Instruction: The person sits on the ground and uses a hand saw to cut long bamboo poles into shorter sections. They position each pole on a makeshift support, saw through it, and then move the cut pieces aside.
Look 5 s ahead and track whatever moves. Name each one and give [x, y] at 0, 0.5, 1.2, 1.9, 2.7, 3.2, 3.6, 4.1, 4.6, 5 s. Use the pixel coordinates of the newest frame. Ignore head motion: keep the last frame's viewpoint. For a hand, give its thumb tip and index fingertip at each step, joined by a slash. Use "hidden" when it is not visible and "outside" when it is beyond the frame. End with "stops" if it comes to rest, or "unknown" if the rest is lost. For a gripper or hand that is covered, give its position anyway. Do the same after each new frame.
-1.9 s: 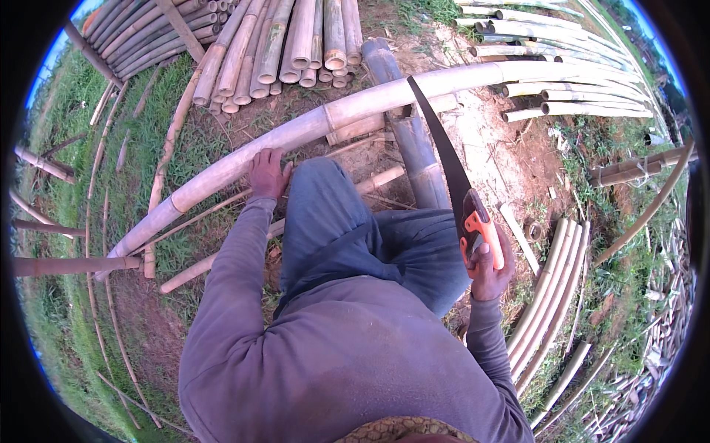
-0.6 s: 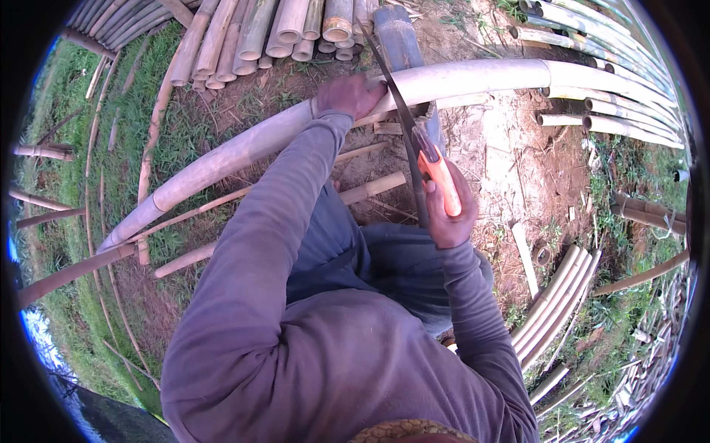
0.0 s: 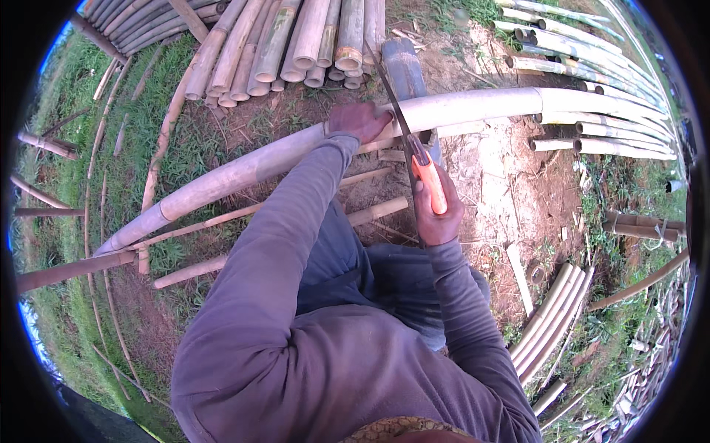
hand saw with orange handle: [407, 135] [411, 129] [431, 200] [431, 202] [406, 122] [405, 116] [426, 180] [418, 147] [407, 116] [418, 164]
long bamboo pole: [413, 114] [385, 117] [405, 115] [386, 122] [392, 116] [390, 121] [390, 124] [394, 107] [393, 110] [388, 106]
left hand: [392, 120]/[372, 115] [307, 166]/[297, 130] [303, 166]/[297, 130] [303, 168]/[296, 133] [304, 164]/[298, 131] [305, 165]/[302, 129] [302, 170]/[301, 132] [305, 153]/[300, 113] [309, 151]/[304, 115] [303, 148]/[299, 112]
right hand: [423, 193]/[433, 172] [424, 187]/[435, 166] [445, 259]/[454, 237] [445, 253]/[456, 230] [425, 178]/[435, 159] [417, 150]/[426, 132] [441, 234]/[453, 214] [431, 195]/[445, 176] [425, 171]/[435, 154] [441, 215]/[449, 195]

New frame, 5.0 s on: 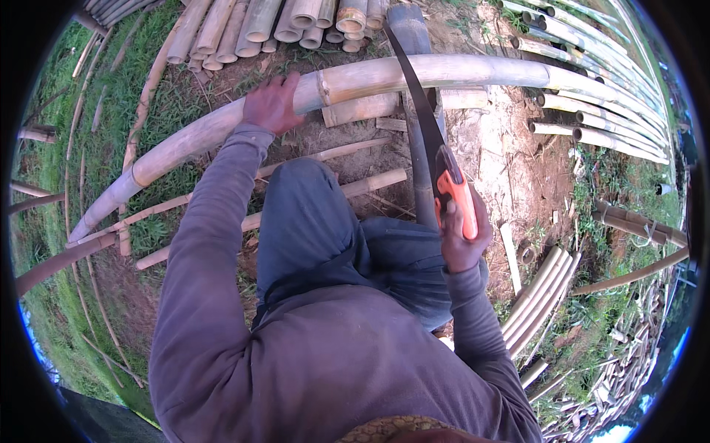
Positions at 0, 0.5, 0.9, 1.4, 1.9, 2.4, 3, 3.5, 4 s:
hand saw with orange handle: [430, 138] [436, 154] [437, 169] [432, 155] [424, 131] [424, 128] [430, 159] [431, 166] [424, 159]
right hand: [452, 195]/[460, 175] [454, 212]/[464, 190] [454, 233]/[460, 210] [448, 215]/[458, 192] [444, 189]/[455, 168] [443, 175]/[451, 156] [444, 207]/[454, 186] [443, 219]/[455, 198] [434, 201]/[447, 180]

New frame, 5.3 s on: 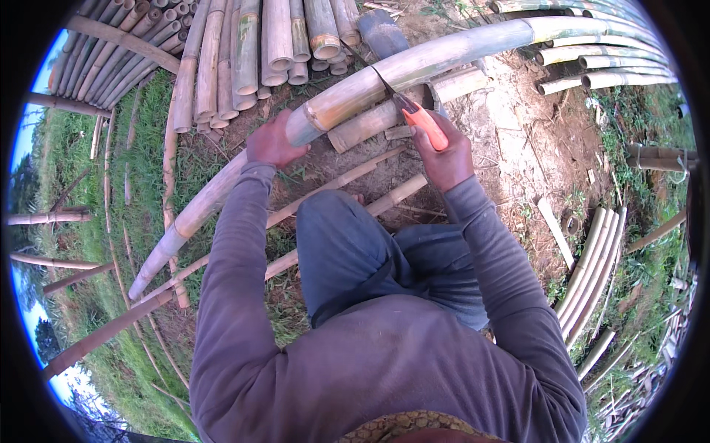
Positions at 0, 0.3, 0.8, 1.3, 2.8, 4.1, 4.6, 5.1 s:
hand saw with orange handle: [408, 109] [446, 176] [407, 118] [451, 180] [562, 177] [528, 198] stops
long bamboo pole: [383, 78] [380, 78] [388, 89] [384, 88] [533, 56] stops
shorter bamboo section: hidden hidden hidden hidden [232, 217] [325, 195] [410, 99] [305, 76]
left hand: [305, 149]/[289, 115] [301, 154]/[283, 119] [310, 165]/[291, 129] [304, 165]/[288, 130] [318, 179]/[294, 127] [320, 187]/[344, 174] [471, 127]/[461, 126] [382, 197]/[355, 153]
right hand: [419, 141]/[427, 121] [460, 212]/[466, 183] [415, 149]/[423, 127] [468, 215]/[477, 186] [557, 225]/[559, 226] [620, 257]/[641, 234] [570, 351]/[597, 331] [417, 227]/[412, 214]

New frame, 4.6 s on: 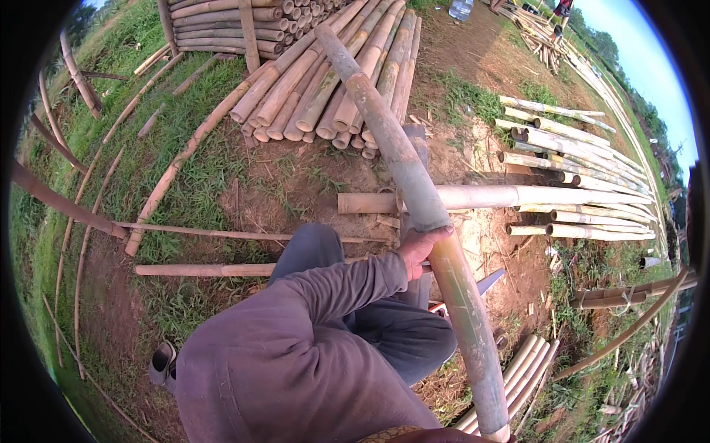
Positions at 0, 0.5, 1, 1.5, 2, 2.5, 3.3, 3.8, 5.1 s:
long bamboo pole: [516, 196] [516, 196] [516, 196] [512, 195] [461, 185] [410, 185] [361, 196] stops
shorter bamboo section: [419, 194] [380, 145] [323, 57] [310, 83] stops
split bamboo slat: [255, 270] [255, 270] [255, 270] [255, 270] [255, 270] [255, 270] [218, 263] [210, 277] [160, 305]
left hand: [451, 224]/[443, 227] [377, 240]/[366, 210] [298, 128]/[273, 111] [418, 218]/[422, 184] [283, 198]/[296, 164] [233, 188]/[219, 172] [245, 260]/[247, 267] [175, 262]/[181, 273] [227, 201]/[203, 206]
right hand: outside/[509, 434] [386, 277]/[382, 272] [373, 292]/[389, 272] [388, 324]/[405, 313] [390, 325]/[404, 316] [390, 323]/[404, 312] [370, 255]/[374, 244] [362, 244]/[368, 229] [352, 246]/[366, 237]

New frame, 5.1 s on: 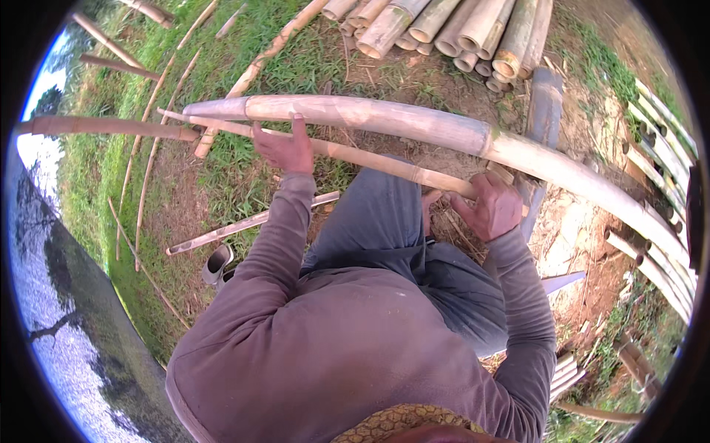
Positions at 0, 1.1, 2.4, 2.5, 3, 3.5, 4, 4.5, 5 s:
hand saw with orange handle: [558, 284] [558, 284] [558, 284] [558, 284] [558, 284] [558, 284] [558, 284] [558, 284] [540, 291]
long bamboo pole: [483, 140] [530, 154] [443, 125] [446, 125] [446, 125] [456, 125] [519, 155] stops
thin bamboo measuring strip: [344, 153] [344, 179] [290, 116] [293, 116] [294, 115] [310, 105] [374, 107] [387, 107] [388, 105]
left hand: [310, 111]/[280, 114] [324, 120]/[328, 79] [351, 129]/[332, 129] [354, 130]/[335, 131] [359, 125]/[339, 126] [378, 119]/[355, 119] [439, 128]/[445, 106] [448, 125]/[455, 111] [450, 127]/[463, 113]
right hand: [453, 200]/[474, 194] [390, 214]/[401, 201] [430, 165]/[433, 146] [434, 166]/[436, 146] [441, 162]/[442, 141] [460, 157]/[463, 136] [456, 132]/[460, 117] [541, 253]/[541, 258] [497, 300]/[509, 297]

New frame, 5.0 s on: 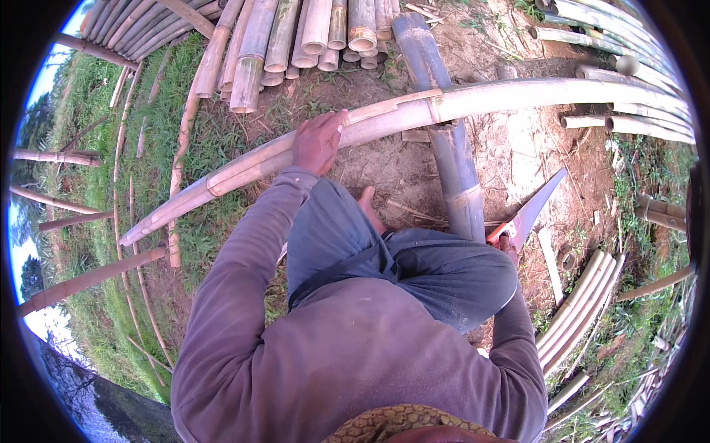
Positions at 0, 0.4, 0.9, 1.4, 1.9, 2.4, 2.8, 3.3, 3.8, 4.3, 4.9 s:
hand saw with orange handle: [526, 216] [564, 243] [430, 262] [430, 249] [431, 248] [473, 265] [397, 209] [397, 184] [397, 178] [371, 159] [365, 134]
thin bamboo measuring strip: [283, 145] [289, 141] [286, 143] [288, 141] [287, 142] [285, 155] [193, 215] stops
left hand: [340, 131]/[344, 112] [352, 124]/[349, 111] [354, 122]/[351, 110] [354, 123]/[351, 110] [355, 122]/[352, 109] [354, 139]/[349, 124] [382, 113]/[368, 96] [399, 110]/[372, 101] [398, 111]/[372, 100] [365, 140]/[352, 101] [354, 144]/[347, 113]
right hand: [494, 247]/[504, 237] [535, 292]/[542, 284] [459, 306]/[482, 286] [462, 308]/[484, 288] [462, 302]/[478, 283] [487, 327]/[505, 301] [447, 241]/[465, 216] [437, 242]/[457, 219] [441, 237]/[458, 214] [426, 192]/[442, 168] [431, 181]/[444, 160]

